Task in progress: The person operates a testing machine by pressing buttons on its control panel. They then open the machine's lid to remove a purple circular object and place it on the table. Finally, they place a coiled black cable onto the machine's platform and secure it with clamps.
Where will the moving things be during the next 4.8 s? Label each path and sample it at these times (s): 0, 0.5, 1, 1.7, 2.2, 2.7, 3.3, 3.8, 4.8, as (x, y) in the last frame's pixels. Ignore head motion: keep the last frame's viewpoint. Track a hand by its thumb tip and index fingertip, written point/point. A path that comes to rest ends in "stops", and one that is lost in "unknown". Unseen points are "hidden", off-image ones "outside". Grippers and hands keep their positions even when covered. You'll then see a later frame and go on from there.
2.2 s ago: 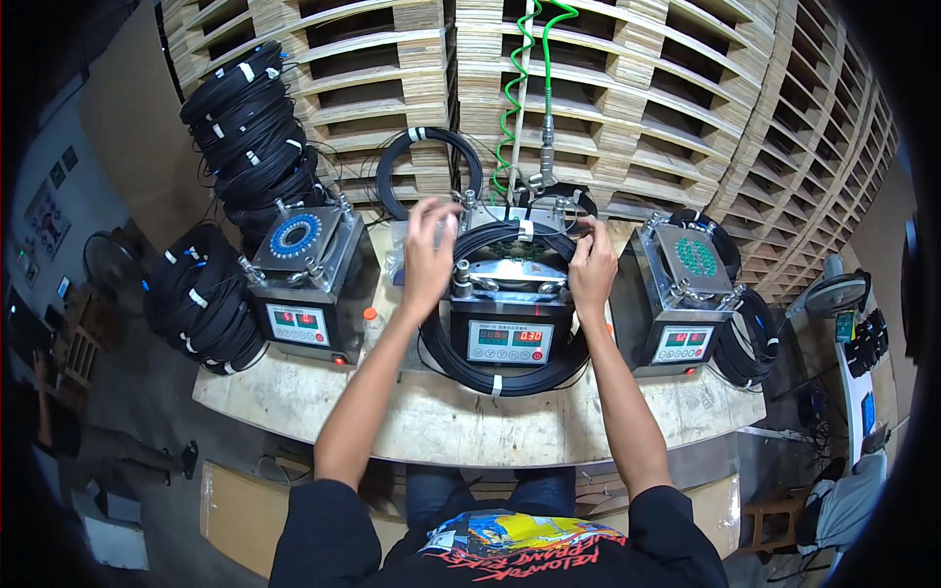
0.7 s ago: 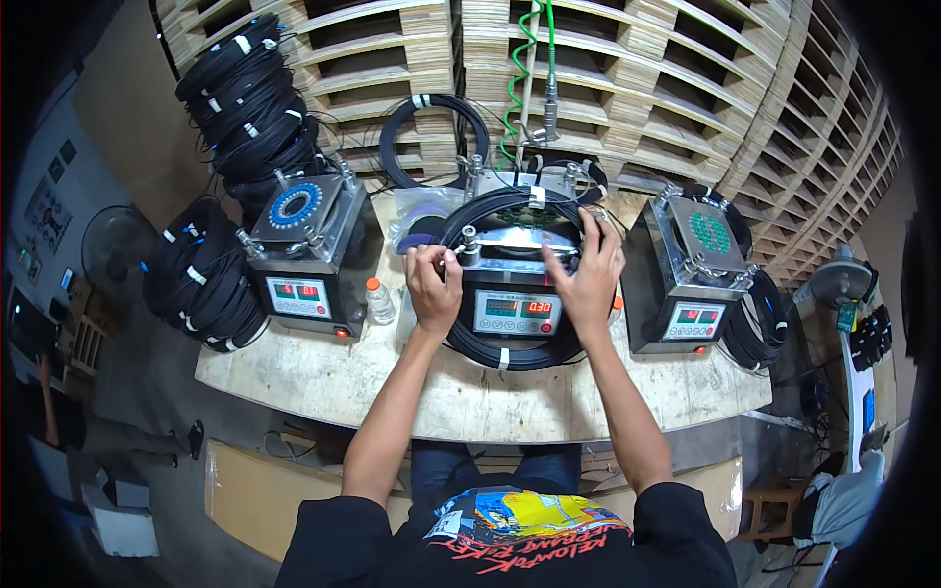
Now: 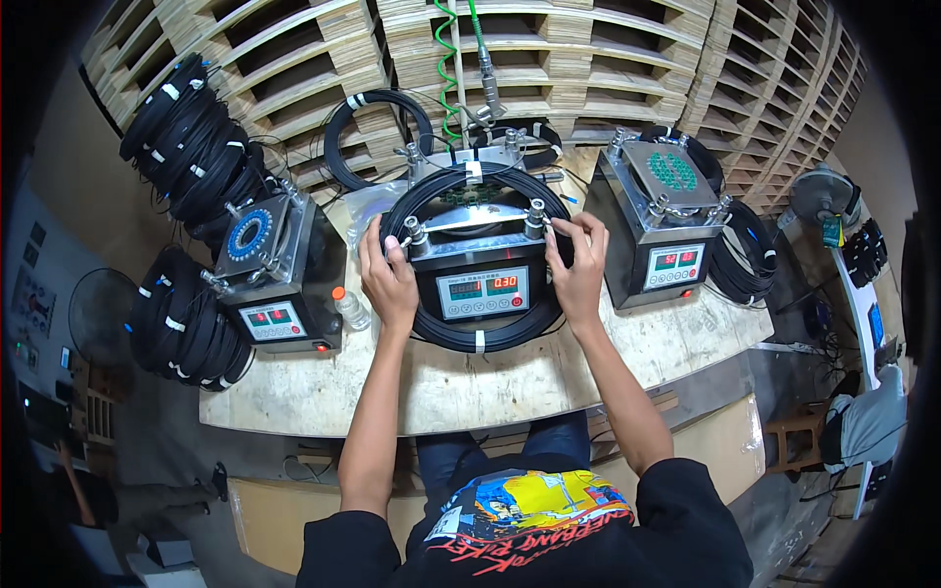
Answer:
left hand: (390, 238)/(379, 216) (393, 238)/(384, 217) (395, 236)/(385, 218) (396, 234)/(384, 217) (424, 235)/(401, 219) (419, 242)/(397, 230) (426, 250)/(391, 217) (407, 253)/(393, 246) (401, 243)/(388, 244)
right hand: (556, 234)/(563, 222) (563, 220)/(570, 212) (548, 244)/(567, 231) (511, 296)/(512, 277) (581, 192)/(562, 199) (575, 189)/(563, 209) (576, 201)/(562, 203) (551, 229)/(563, 222) (556, 209)/(567, 218)

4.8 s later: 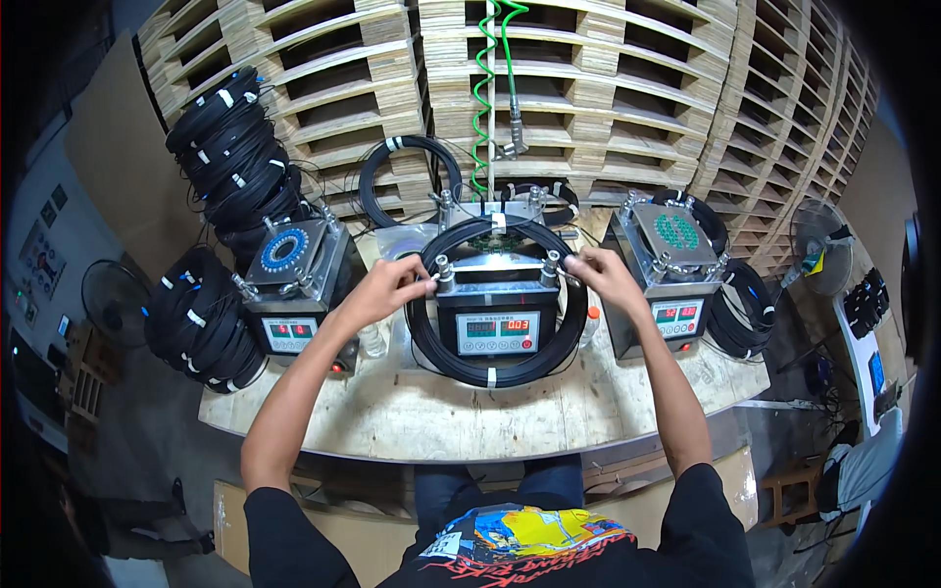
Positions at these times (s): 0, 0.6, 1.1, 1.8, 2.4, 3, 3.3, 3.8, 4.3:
left hand: (429, 280)/(416, 279) (429, 190)/(436, 204) (430, 201)/(434, 209) (444, 190)/(435, 183) (444, 205)/(439, 192) (444, 206)/(431, 187) (444, 208)/(435, 194) (443, 212)/(435, 195) (449, 206)/(439, 207)
right hand: (568, 262)/(578, 271) (548, 190)/(538, 194) (545, 194)/(537, 207) (537, 191)/(543, 194) (534, 200)/(539, 196) (534, 197)/(541, 195) stops

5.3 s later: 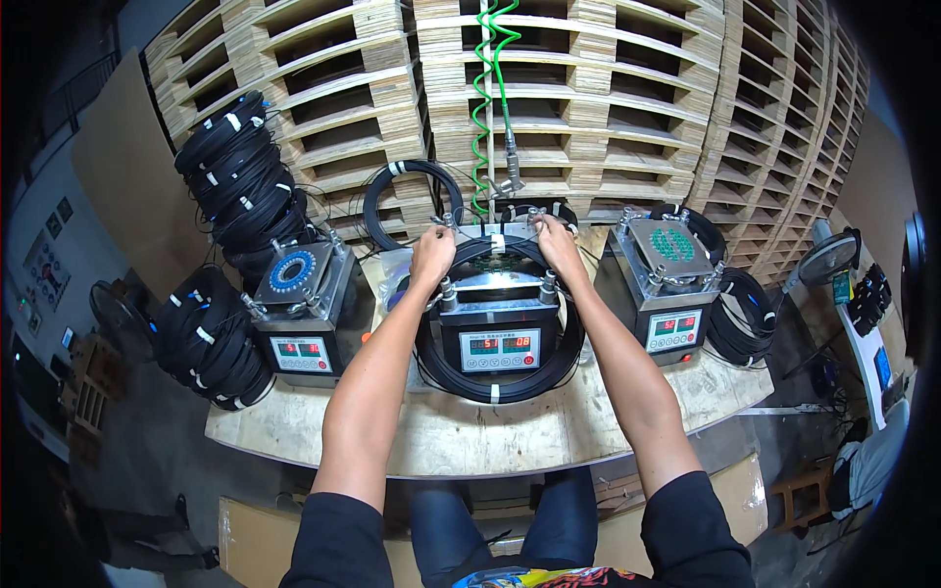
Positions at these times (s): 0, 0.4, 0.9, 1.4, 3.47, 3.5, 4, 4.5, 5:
left hand: (447, 230)/(442, 229) (448, 229)/(442, 230) (448, 231)/(443, 233) (453, 234)/(440, 231) (436, 302)/(435, 282) (437, 304)/(436, 283) (420, 239)/(414, 240) (438, 216)/(438, 229) (446, 230)/(438, 222)
right hand: (538, 221)/(534, 218) (538, 223)/(534, 216) (541, 227)/(539, 220) (540, 229)/(538, 219) (566, 299)/(576, 294) (565, 298)/(576, 295) (574, 238)/(575, 252) (534, 214)/(531, 226) (527, 219)/(533, 226)

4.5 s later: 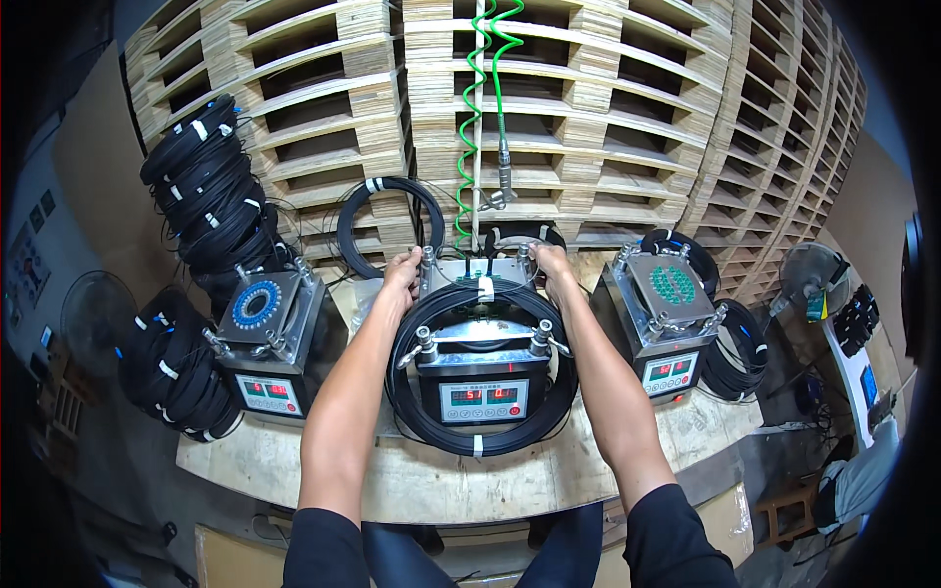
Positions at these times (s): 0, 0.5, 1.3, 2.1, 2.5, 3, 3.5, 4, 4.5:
left hand: (421, 241)/(421, 256) (430, 259)/(421, 248) (436, 253)/(424, 241) (439, 260)/(425, 240) stops
right hand: (528, 242)/(524, 255) (521, 250)/(526, 256) (520, 264)/(526, 242) (532, 256)/(530, 250) stops

